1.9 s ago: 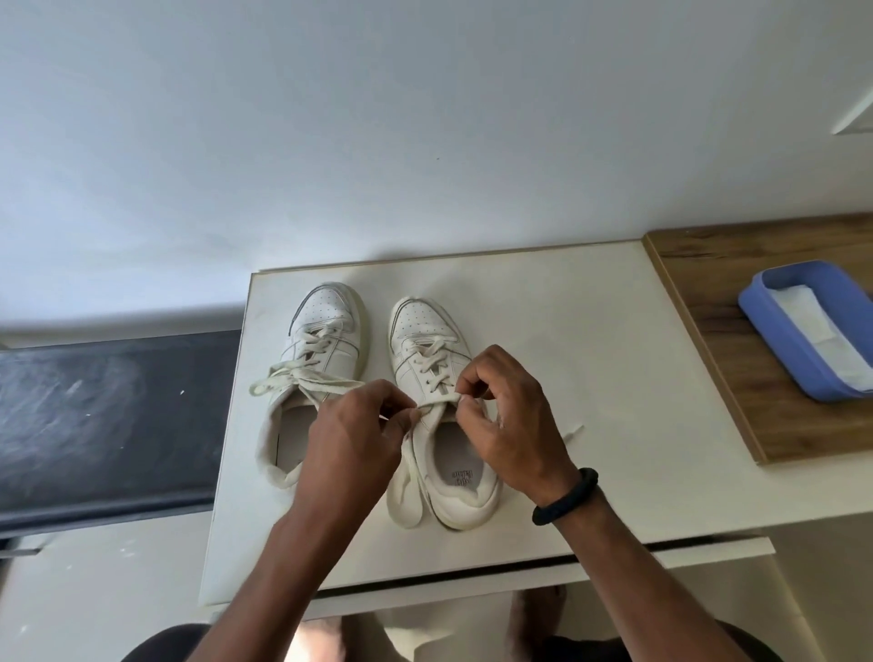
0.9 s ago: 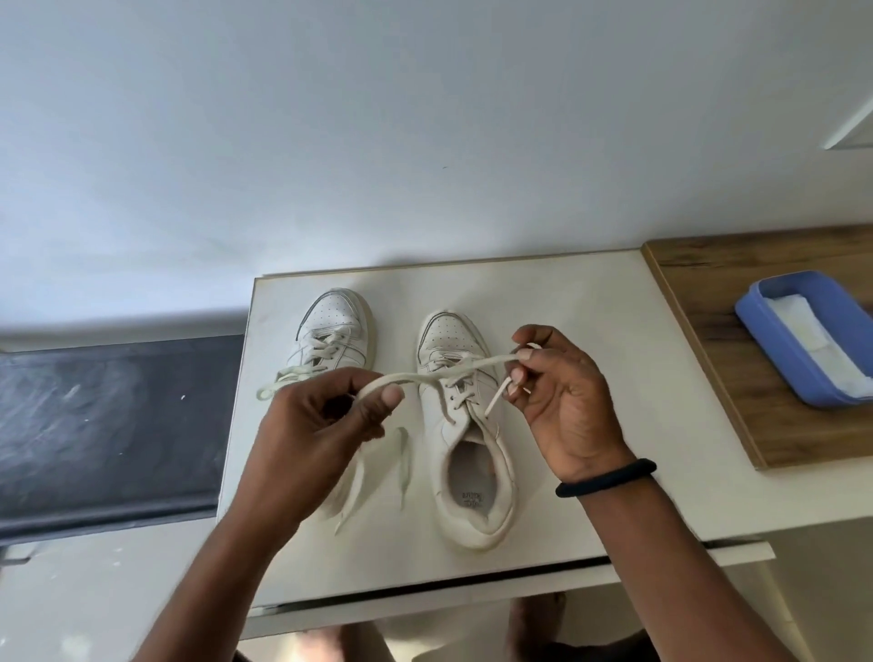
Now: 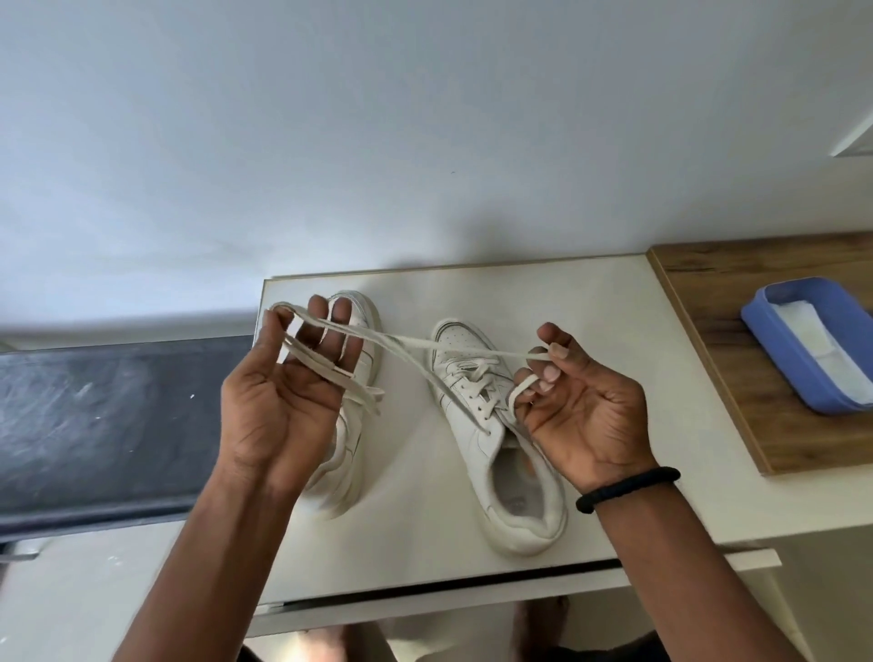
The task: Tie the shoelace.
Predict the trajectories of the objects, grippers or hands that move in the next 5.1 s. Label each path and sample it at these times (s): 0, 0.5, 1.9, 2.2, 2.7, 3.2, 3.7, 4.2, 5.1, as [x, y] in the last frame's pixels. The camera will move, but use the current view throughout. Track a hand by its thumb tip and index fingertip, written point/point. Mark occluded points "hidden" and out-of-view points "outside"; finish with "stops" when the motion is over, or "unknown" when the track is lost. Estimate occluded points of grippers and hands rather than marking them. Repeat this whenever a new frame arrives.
white shoelace: [436, 349] [497, 357] [486, 332] [489, 363] [481, 378] [478, 380] [466, 386] [475, 365] [466, 388]
left hand: [288, 310]/[300, 311] [289, 326]/[268, 292] [492, 424]/[500, 423] [489, 392]/[499, 394] [478, 378]/[485, 378] [459, 397]/[480, 385] [447, 408]/[467, 392] [473, 411]/[475, 418] [472, 406]/[460, 402]
right hand: [551, 355]/[538, 330] [569, 346]/[555, 367] [510, 293]/[476, 287] [534, 338]/[530, 342] [459, 411]/[467, 407] [498, 411]/[495, 436] [454, 423]/[472, 437] [508, 358]/[498, 358] [476, 422]/[469, 400]

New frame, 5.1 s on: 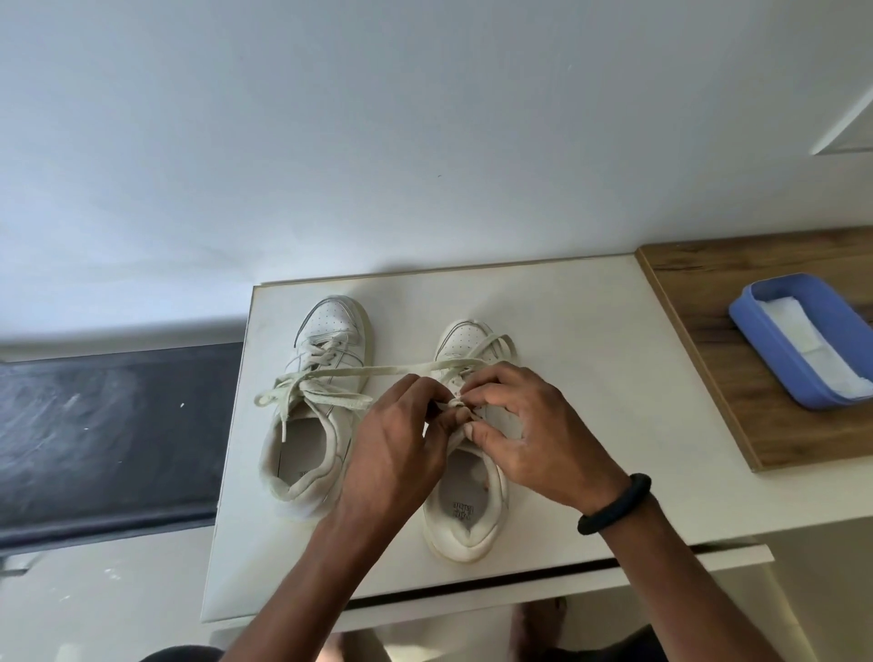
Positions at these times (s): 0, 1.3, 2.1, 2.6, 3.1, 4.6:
white shoelace: [456, 390] [460, 383] [476, 400] [477, 400] [463, 385] [470, 414]
left hand: [462, 409]/[449, 404] [459, 398]/[452, 420] [455, 397]/[444, 416] [455, 395]/[445, 406] [454, 394]/[443, 407] [413, 407]/[402, 414]
right hand: [465, 424]/[459, 402] [468, 420]/[464, 411] [619, 316]/[613, 355] [700, 321]/[675, 340] [463, 409]/[459, 393] [533, 399]/[535, 414]

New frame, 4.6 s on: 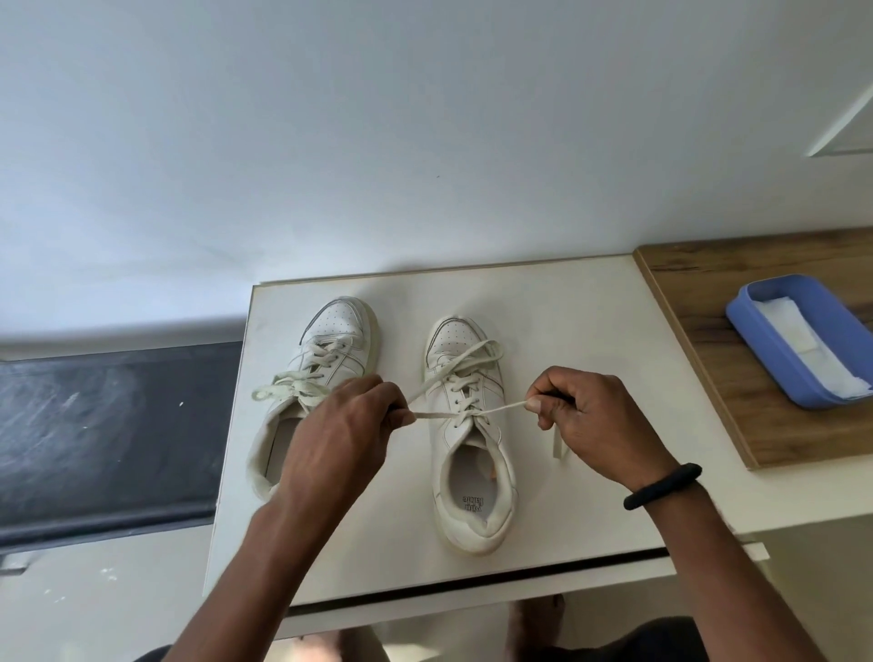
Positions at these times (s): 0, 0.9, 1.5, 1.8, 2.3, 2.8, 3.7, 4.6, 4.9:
white shoelace: [468, 412] [472, 415] [473, 418] [473, 412] [472, 392] [479, 401] [470, 393] stops
left hand: [411, 405]/[400, 412] [453, 421]/[442, 421] [412, 391]/[412, 400] [437, 365]/[443, 389] [451, 390]/[469, 371] [469, 396]/[470, 389] [470, 385]/[463, 391] [462, 384]/[457, 385] [477, 391]/[469, 376]
right hand: [530, 398]/[532, 412] [529, 398]/[531, 412] [554, 432]/[559, 444] [521, 395]/[513, 394] [497, 380]/[480, 369] [479, 386]/[477, 373] [481, 384]/[471, 384] [473, 389]/[462, 387] [473, 389]/[470, 390]

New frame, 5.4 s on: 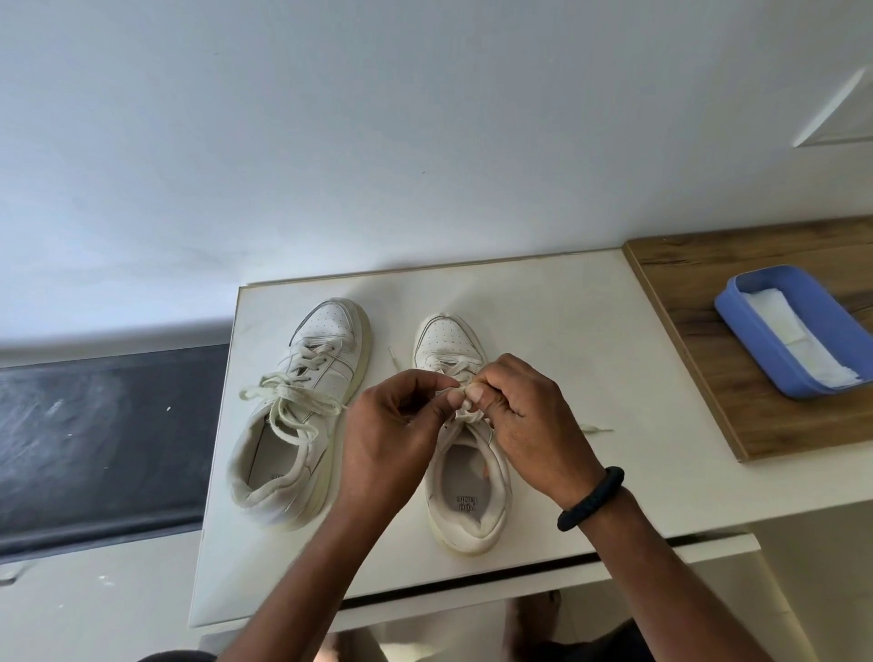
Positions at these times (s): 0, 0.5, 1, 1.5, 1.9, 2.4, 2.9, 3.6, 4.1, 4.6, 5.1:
white shoelace: [464, 397] [453, 398] [458, 396] [455, 398] [457, 399] [463, 411] [462, 412] [462, 410] [461, 411] [470, 405] [480, 407]
left hand: [461, 393]/[457, 392] [445, 385]/[444, 390] [448, 383]/[456, 382] [443, 391]/[438, 372] [418, 387]/[426, 379] [405, 396]/[404, 385] [395, 404]/[388, 389] [400, 412]/[418, 398] [393, 407]/[390, 392] [456, 400]/[450, 398] [457, 410]/[470, 398]
right hand: [472, 381]/[473, 397] [459, 408]/[458, 399] [468, 395]/[467, 399] [466, 398]/[468, 405] [499, 404]/[503, 415] [533, 412]/[545, 423] [537, 429]/[545, 431] [534, 398]/[542, 412] [540, 412]/[547, 416] [500, 410]/[479, 396] [552, 387]/[546, 385]

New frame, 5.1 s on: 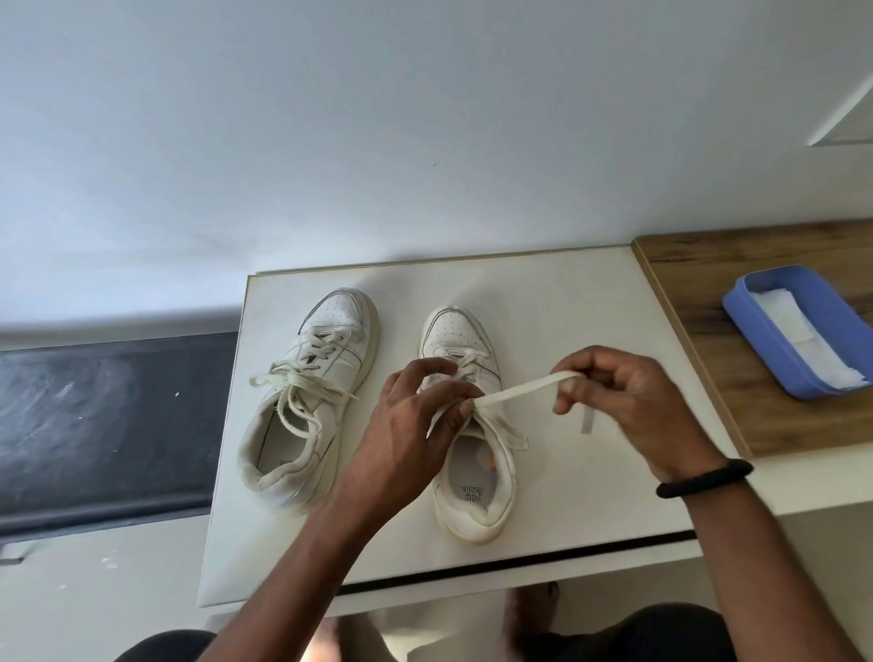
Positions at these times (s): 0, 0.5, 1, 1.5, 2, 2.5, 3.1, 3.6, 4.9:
white shoelace: [488, 399] [497, 392] [482, 399] [472, 405] [476, 407] [475, 406] [476, 406] [475, 406] [469, 396]
right hand: [561, 380]/[554, 378] [736, 331]/[712, 269] [500, 369]/[499, 371] [483, 407]/[490, 418] [492, 416]/[507, 428] [488, 413]/[495, 424] [493, 406]/[499, 419] [477, 413]/[489, 427] [468, 410]/[480, 427]

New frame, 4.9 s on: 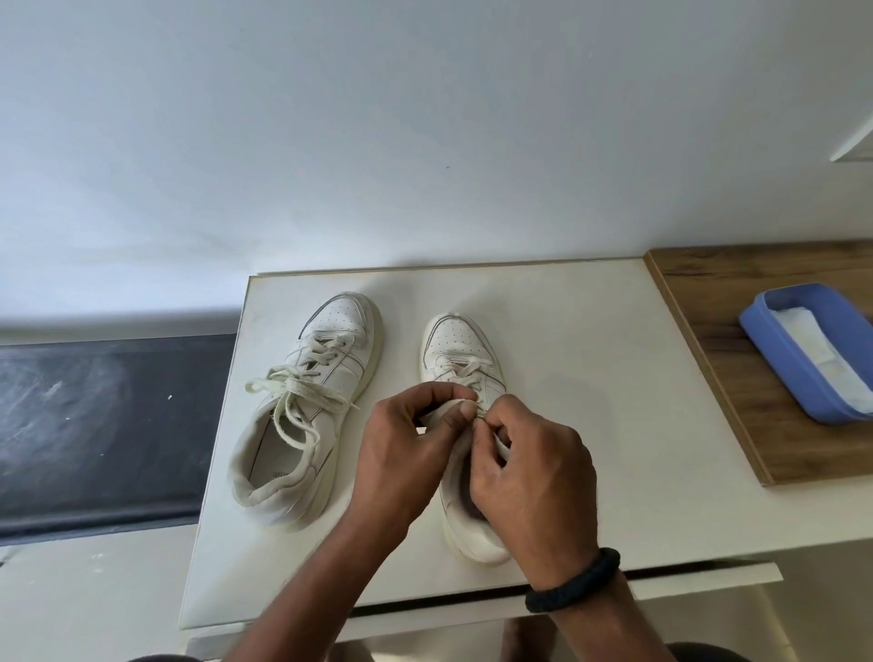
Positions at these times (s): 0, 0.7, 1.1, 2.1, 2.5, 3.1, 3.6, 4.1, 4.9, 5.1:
white shoelace: [477, 410] [476, 416] [475, 412] [466, 407] [457, 410] [458, 407] [452, 399] [442, 399] stops
left hand: [470, 406]/[476, 400] [466, 387]/[484, 403] [464, 405]/[467, 386] [450, 390]/[460, 406] [431, 390]/[438, 395] [450, 388]/[453, 388] [396, 350]/[400, 360] [372, 354]/[375, 366] [374, 370]/[365, 384] [365, 363]/[358, 378]
right hand: [476, 424]/[489, 444] [481, 420]/[490, 431] [479, 417]/[485, 403] [488, 423]/[487, 402] [494, 432]/[498, 429] [462, 419]/[468, 411] [483, 442]/[486, 404] [494, 434]/[486, 425] [497, 420]/[498, 419] [494, 423]/[494, 427]

